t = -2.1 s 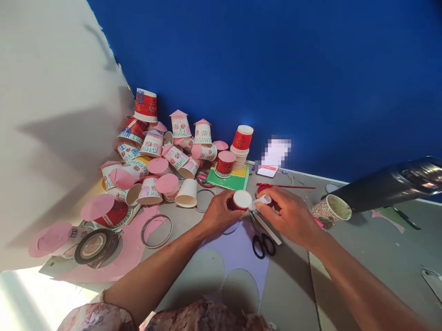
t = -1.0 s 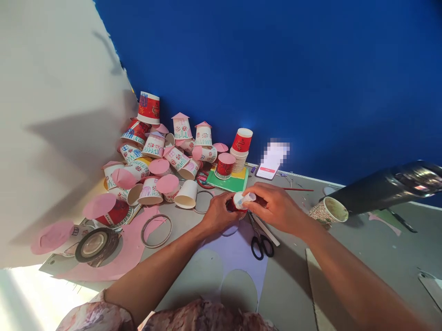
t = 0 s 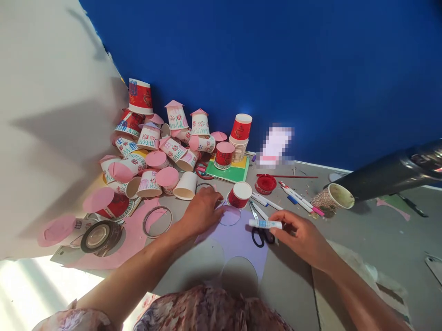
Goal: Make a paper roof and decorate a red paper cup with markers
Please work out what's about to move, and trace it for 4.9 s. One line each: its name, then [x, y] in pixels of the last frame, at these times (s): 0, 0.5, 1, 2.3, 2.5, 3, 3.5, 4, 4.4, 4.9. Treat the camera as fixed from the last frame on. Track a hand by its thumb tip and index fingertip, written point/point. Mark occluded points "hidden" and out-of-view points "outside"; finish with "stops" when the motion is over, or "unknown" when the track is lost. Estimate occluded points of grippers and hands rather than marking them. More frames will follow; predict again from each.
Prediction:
red paper cup with marker drawings: [240, 195] [240, 195] [240, 195] [240, 195] [240, 195] [240, 195] [240, 195] [240, 195] [240, 195] [242, 204]
purple paper cone roof: [229, 215] [238, 212] [241, 186] [241, 188] [242, 188] [240, 196] stops
white glue stick: [266, 223] [251, 233] [261, 236] stops
left hand: [223, 208]/[223, 204] [220, 208]/[229, 207] [229, 191]/[228, 176] [234, 182]/[230, 179] [233, 182]/[230, 179] [235, 185]/[230, 182] [234, 185]/[229, 183] [233, 191]/[233, 183] [235, 195]/[240, 187] [241, 221]/[239, 177]
right hand: [272, 227]/[270, 224] [253, 214]/[256, 230] [251, 192]/[253, 200] [249, 181]/[256, 196] [249, 180]/[254, 192] [245, 186]/[248, 193] [243, 186]/[250, 196] [251, 191]/[251, 186] [243, 200]/[241, 188] [255, 191]/[253, 185]

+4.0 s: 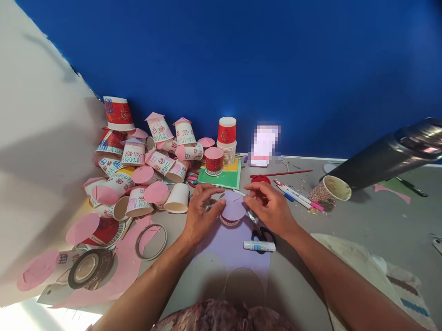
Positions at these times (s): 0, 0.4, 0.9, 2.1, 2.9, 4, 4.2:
red paper cup with marker drawings: [231, 222] [231, 222] [229, 220] [234, 197] [230, 206] [228, 207] [231, 202]
purple paper cone roof: [232, 206] [232, 206] [233, 206] [214, 188] [212, 195] [210, 195] [215, 191]
left hand: [225, 200]/[224, 192] [229, 204]/[232, 194] [238, 231]/[231, 184] [209, 197]/[201, 170] [206, 190]/[220, 183] [200, 187]/[220, 183] [193, 183]/[216, 178]
right hand: [244, 198]/[244, 192] [237, 207]/[235, 195] [248, 197]/[245, 191] [239, 209]/[245, 220] [234, 226]/[233, 233] [233, 228]/[230, 231] [238, 220]/[241, 230]

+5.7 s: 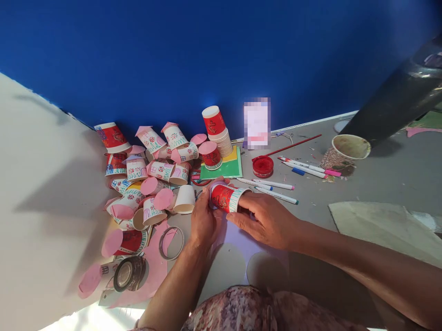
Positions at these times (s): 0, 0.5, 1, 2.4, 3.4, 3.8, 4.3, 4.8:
red paper cup with marker drawings: [228, 198] [231, 191] [227, 205] [232, 208] [233, 212] stops
purple paper cone roof: [211, 191] [211, 186] [230, 192] stops
left hand: [206, 184]/[221, 179] [202, 189]/[207, 174] [240, 203]/[213, 175] [221, 185]/[223, 186] [231, 182]/[226, 189] [223, 184]/[222, 185] [227, 199]/[218, 192] [223, 199]/[217, 191]
right hand: [230, 213]/[239, 220] [241, 182]/[245, 194] [244, 185]/[247, 191] [236, 200]/[229, 183] [232, 205]/[227, 184] stops

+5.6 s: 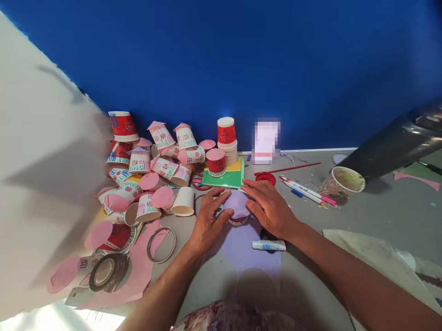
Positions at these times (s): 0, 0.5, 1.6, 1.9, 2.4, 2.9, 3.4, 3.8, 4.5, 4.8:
red paper cup with marker drawings: [238, 221] [238, 221] [236, 221] [236, 222] [237, 220] [235, 217] [221, 201] [187, 216] [77, 183] [92, 184]
purple paper cone roof: [237, 204] [237, 204] [235, 207] [235, 207] [235, 205] [236, 203] [204, 185] [175, 188] [52, 175] [65, 179]
left hand: [232, 209]/[232, 194] [236, 212]/[233, 195] [226, 208]/[231, 194] [226, 207]/[231, 195] [236, 222]/[229, 194] [239, 222]/[220, 188] [208, 204]/[212, 192] [164, 212]/[189, 201] [83, 182]/[30, 174] [88, 201]/[40, 189]
right hand: [246, 202]/[237, 189] [243, 205]/[236, 192] [244, 205]/[233, 193] [244, 204]/[234, 193] [244, 206]/[236, 190] [251, 200]/[244, 184] [257, 190]/[251, 183] [252, 197]/[246, 194] [251, 204]/[247, 199] [251, 203]/[247, 199]

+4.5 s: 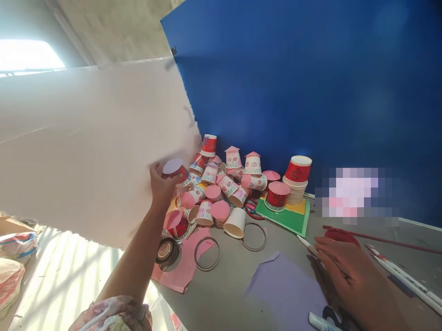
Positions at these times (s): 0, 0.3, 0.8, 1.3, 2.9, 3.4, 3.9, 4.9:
red paper cup with plain white rim: [298, 170] [298, 170] [298, 170] [298, 170] [300, 165] [300, 163] [309, 128] [301, 248]
left hand: [182, 174]/[161, 161] [179, 188]/[161, 171] [231, 264]/[237, 265] [259, 297]/[269, 302] [314, 164]/[297, 148] [311, 168]/[299, 150] [319, 130]/[299, 113] [313, 250]/[307, 242]
right hand: [321, 257]/[314, 247] [321, 255]/[314, 247] [322, 251]/[314, 245] outside [300, 179]/[301, 178] unknown

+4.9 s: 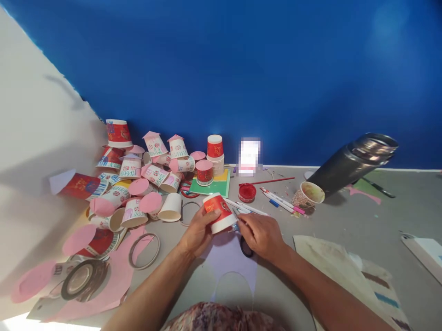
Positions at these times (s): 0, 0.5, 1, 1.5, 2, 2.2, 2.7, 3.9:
red paper cup with plain white rim: [220, 212] [224, 236] [215, 215] [213, 215] [214, 216] [212, 215] [209, 214] [210, 218]
white marker with blue end: [238, 206] [238, 206] [238, 206] [238, 206] [238, 206] [238, 206] [238, 206] [259, 189]
left hand: [222, 210]/[222, 207] [226, 240]/[235, 226] [207, 212]/[218, 210] [206, 208]/[219, 206] [207, 210]/[221, 206] [206, 208]/[221, 207] [201, 205]/[218, 204] [202, 207]/[220, 206]
right hand: [242, 221]/[239, 222] [257, 207]/[255, 211] [253, 212]/[256, 218] unknown

